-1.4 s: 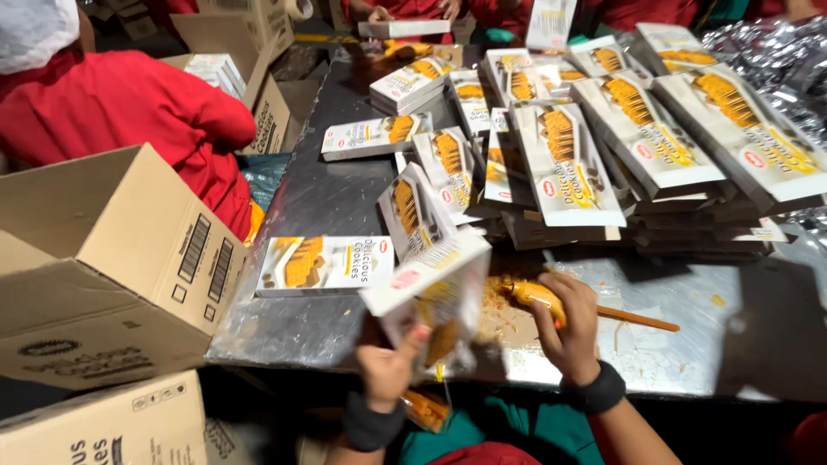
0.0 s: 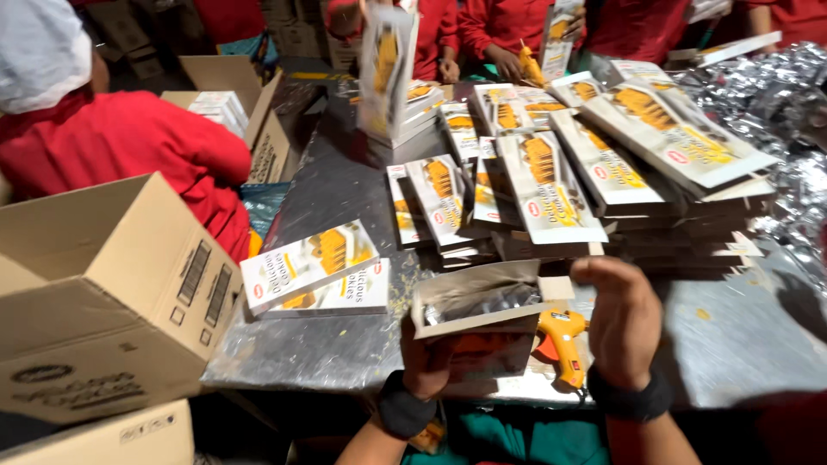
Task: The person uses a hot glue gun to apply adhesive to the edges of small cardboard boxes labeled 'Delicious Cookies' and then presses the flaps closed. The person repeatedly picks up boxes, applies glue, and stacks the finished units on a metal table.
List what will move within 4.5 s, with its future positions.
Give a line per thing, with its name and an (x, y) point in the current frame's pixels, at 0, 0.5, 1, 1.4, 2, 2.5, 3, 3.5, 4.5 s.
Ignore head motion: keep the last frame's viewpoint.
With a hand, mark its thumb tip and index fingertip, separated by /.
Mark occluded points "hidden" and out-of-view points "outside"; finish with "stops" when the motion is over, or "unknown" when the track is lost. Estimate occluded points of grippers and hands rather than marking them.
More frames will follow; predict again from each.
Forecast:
white Delicious Cookies box: (481, 316) (517, 358) (519, 354) (513, 352) (442, 318) (506, 339) (516, 358) (522, 346) (491, 311)
orange hot glue gun: (561, 331) (561, 331) (561, 331) (561, 331) (561, 331) (561, 331) (561, 331) (561, 331) (596, 322)
left hand: (451, 337)/(424, 304) (495, 382)/(460, 335) (483, 355)/(471, 340) (493, 380)/(452, 330) (462, 364)/(455, 337) (476, 353)/(457, 294) (488, 349)/(475, 344) (514, 371)/(488, 346) (482, 334)/(458, 323)
right hand: (608, 295)/(584, 272) (539, 377)/(577, 348) (563, 353)/(571, 335) (559, 362)/(556, 323) (458, 398)/(465, 359) (536, 377)/(567, 352) (560, 371)/(560, 352) (574, 327)/(553, 324) (567, 372)/(556, 349)

